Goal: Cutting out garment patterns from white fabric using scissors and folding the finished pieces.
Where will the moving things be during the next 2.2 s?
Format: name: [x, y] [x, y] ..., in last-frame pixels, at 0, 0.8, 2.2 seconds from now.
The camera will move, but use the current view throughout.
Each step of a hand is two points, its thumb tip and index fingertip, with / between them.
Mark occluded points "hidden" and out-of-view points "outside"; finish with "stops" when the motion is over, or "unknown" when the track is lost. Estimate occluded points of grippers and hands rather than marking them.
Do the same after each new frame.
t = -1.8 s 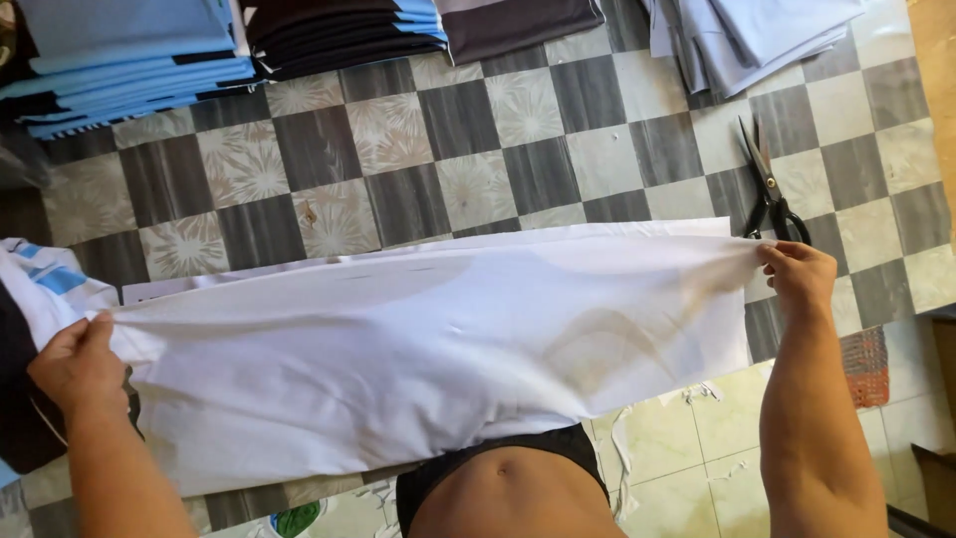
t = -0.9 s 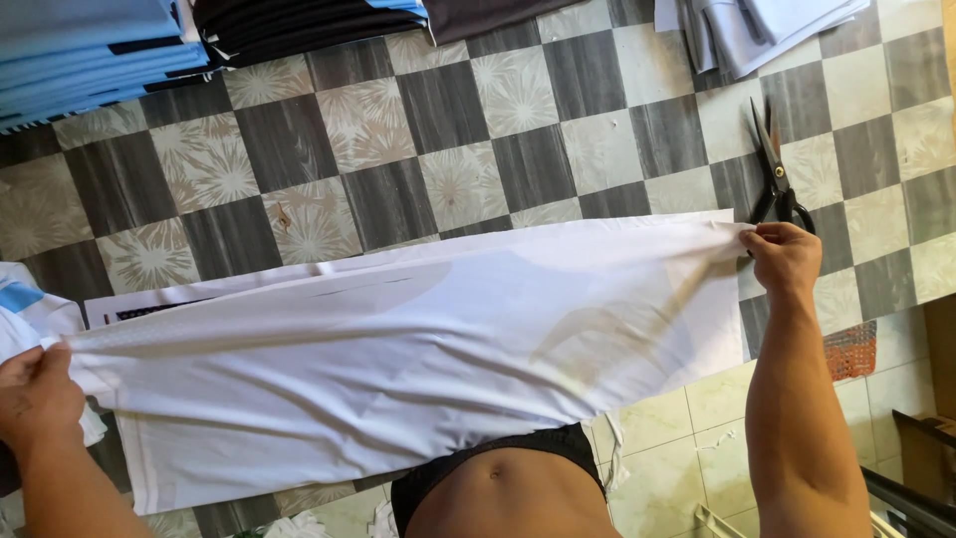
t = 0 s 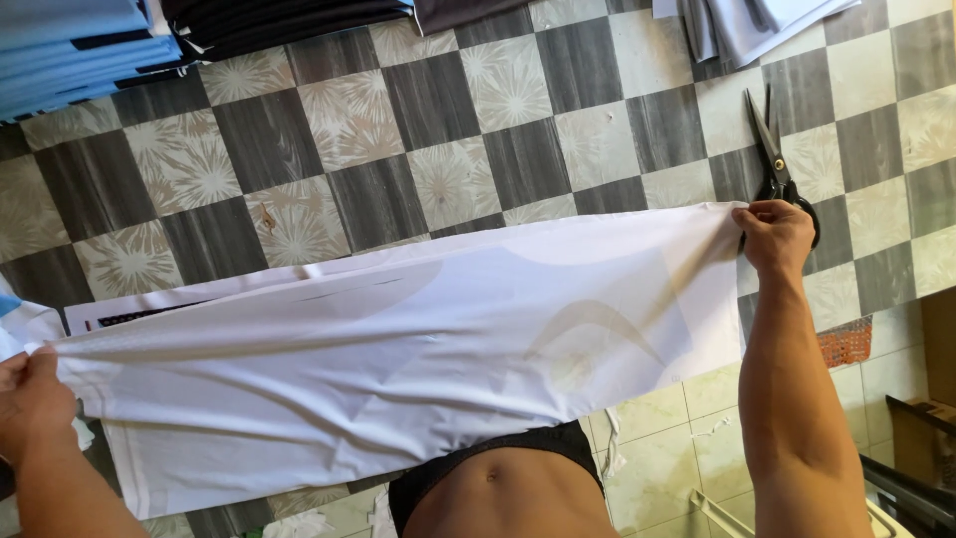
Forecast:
white printed fabric panel: [418, 359] [420, 315] [399, 300]
left hand: [39, 342]/[33, 351] [191, 310]/[127, 289] [174, 427]/[138, 422]
right hand: [735, 209]/[744, 208] [641, 191]/[672, 165] [699, 287]/[716, 276]

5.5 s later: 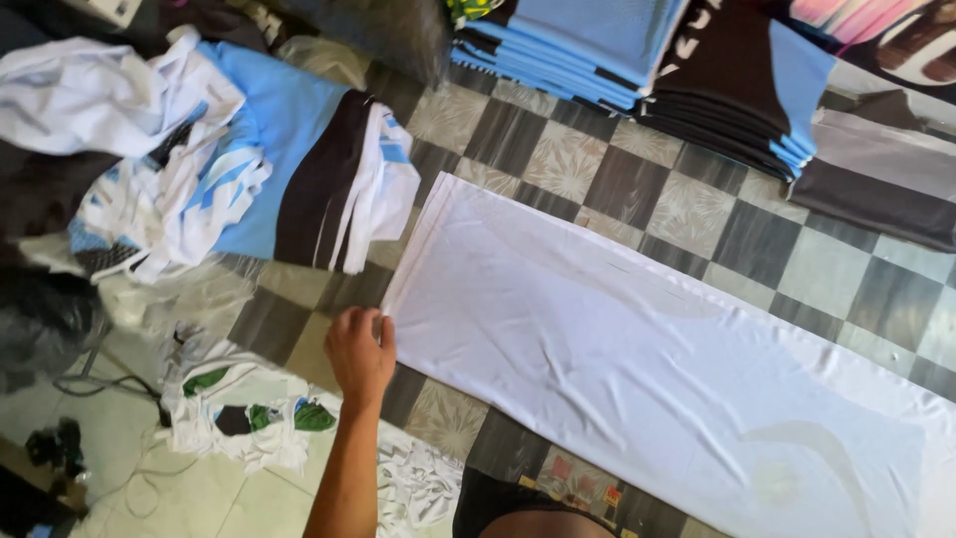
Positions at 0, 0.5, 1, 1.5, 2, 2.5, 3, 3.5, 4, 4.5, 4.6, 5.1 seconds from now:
white printed fabric panel: [657, 377] [638, 408] [636, 387] [623, 370] [628, 368] [618, 362] [613, 359] [611, 364] [614, 360] [642, 373] stops
left hand: [385, 315]/[379, 311] [361, 367]/[357, 368] [366, 364]/[363, 366] [373, 366]/[370, 364] [375, 365]/[372, 361] [372, 365]/[369, 364] [360, 368]/[356, 366] [367, 368]/[357, 362] [369, 367]/[363, 359] [425, 247]/[423, 251] [427, 217]/[424, 223] [433, 207]/[432, 210]

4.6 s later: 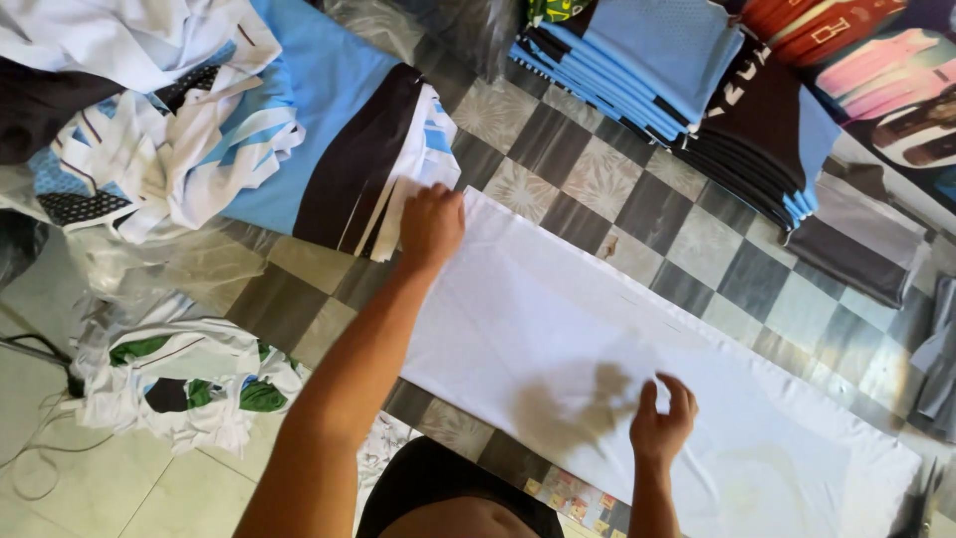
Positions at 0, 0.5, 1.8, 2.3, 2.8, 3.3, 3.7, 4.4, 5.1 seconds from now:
white printed fabric panel: [650, 381] [653, 386] [659, 386] [655, 389] [653, 390] [648, 390] [650, 387] [659, 388] [669, 387]
left hand: [457, 206]/[453, 211] [462, 196]/[460, 199] [462, 201]/[459, 202] [463, 196]/[465, 197] [458, 194]/[457, 205] [457, 191]/[454, 194] [449, 190]/[454, 194] [464, 186]/[465, 187] [427, 319]/[426, 303]
right hand: [649, 384]/[657, 375] [677, 465]/[685, 459] [698, 469]/[705, 463] [699, 469]/[707, 462] [700, 468]/[708, 462] [703, 464]/[712, 460] [753, 421]/[786, 417] [774, 407]/[792, 406] [609, 322]/[630, 298]

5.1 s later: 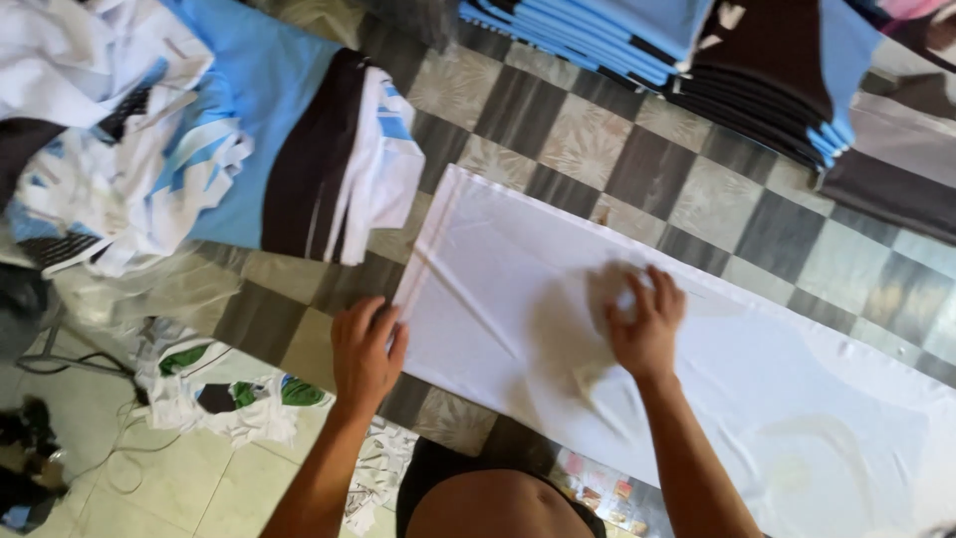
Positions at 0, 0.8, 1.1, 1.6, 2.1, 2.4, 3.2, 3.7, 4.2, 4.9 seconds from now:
white printed fabric panel: [680, 366] [671, 374] [657, 352] stops
left hand: [404, 320]/[400, 304] [426, 347]/[414, 313] [416, 340]/[407, 306] [424, 346]/[410, 311] [450, 348]/[424, 337] [451, 357]/[417, 344] [747, 477]/[768, 465] [803, 511]/[827, 476] [771, 495]/[794, 456] [760, 502]/[782, 449]
right hand: [611, 299]/[631, 271] [650, 426]/[671, 409] [727, 520]/[744, 511] [823, 515]/[847, 512] [955, 533]/outside outside/[955, 537] outside outside outside outside

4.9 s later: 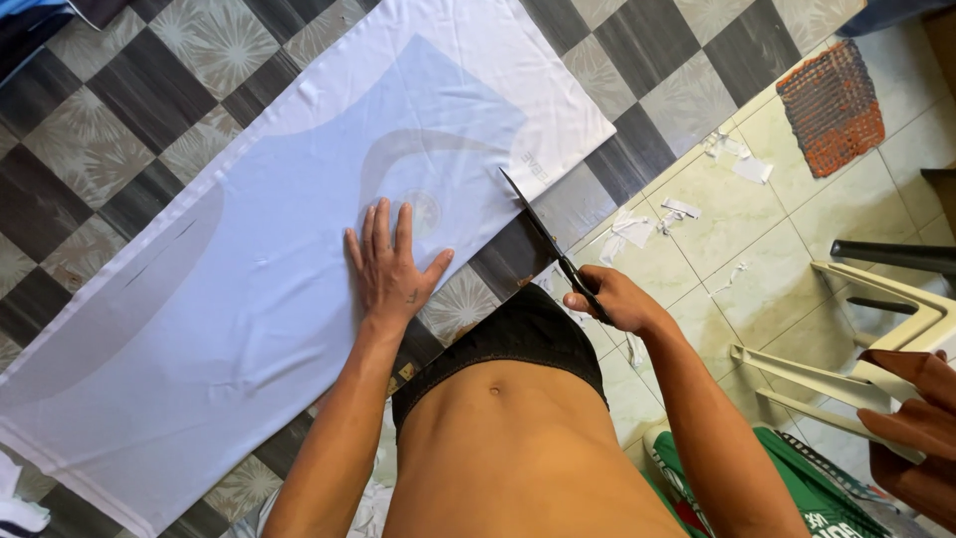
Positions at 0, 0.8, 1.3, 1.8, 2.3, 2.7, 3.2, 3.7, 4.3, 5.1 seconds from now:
black-handled scissors: [554, 248] [549, 253] [541, 248] [536, 251] [526, 256] [518, 253] [512, 245] [504, 243] [493, 241] [488, 225]
left hand: [452, 252]/[406, 208] [454, 255]/[406, 207] [452, 254]/[406, 208] [454, 255]/[404, 208] [453, 256]/[403, 208] [454, 260]/[407, 209] [455, 261]/[406, 210] [454, 261]/[405, 208] [446, 261]/[406, 211] [431, 279]/[408, 234]
right hand: [562, 300]/[580, 298] [551, 305]/[568, 308] [538, 296]/[556, 303] [525, 298]/[544, 310] [511, 296]/[527, 314] [504, 289]/[513, 314] [490, 274]/[501, 302] [480, 270]/[489, 302] [477, 260]/[470, 292] [463, 240]/[459, 274]

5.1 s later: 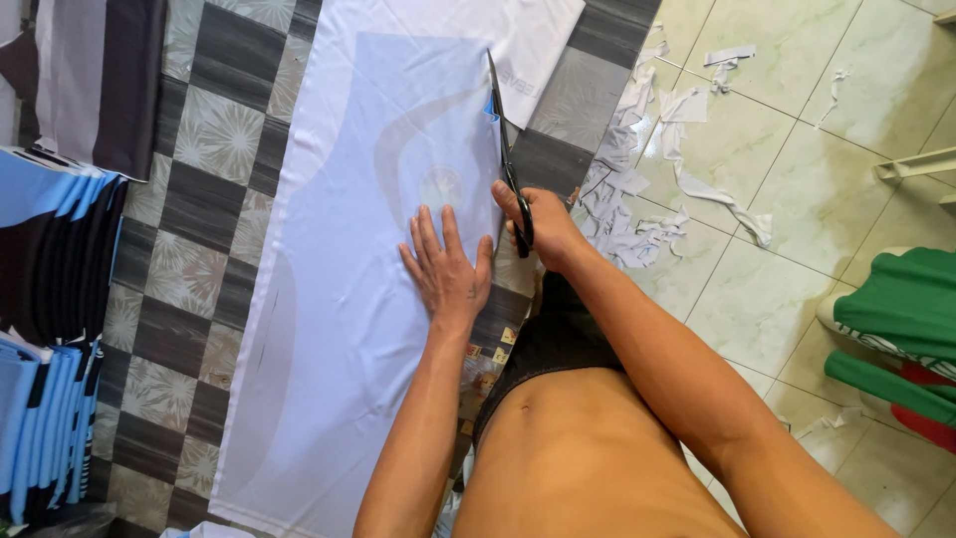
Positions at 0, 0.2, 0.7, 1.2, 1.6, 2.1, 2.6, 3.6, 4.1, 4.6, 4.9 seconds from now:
black-handled scissors: [506, 154] [506, 155] [497, 145] [492, 140] [486, 128] [484, 122] [484, 97] [503, 28] [612, 27] outside [585, 18]
left hand: [488, 239]/[446, 209] [487, 238]/[445, 209] [488, 238]/[446, 209] [487, 238]/[445, 210] [489, 239]/[445, 210] [490, 240]/[446, 212] [491, 241]/[448, 212] [494, 239]/[452, 211] [512, 160]/[474, 148] [502, 112]/[456, 104] [503, 108]/[454, 107]
right hand: [492, 182]/[508, 218] [489, 184]/[507, 219] [483, 168]/[490, 208] [475, 162]/[484, 204] [467, 149]/[477, 193] [460, 140]/[474, 182] [460, 102]/[476, 154] [492, 40]/[509, 92] [655, 45]/[693, 50] outside/[709, 4] [636, 28]/[664, 24]

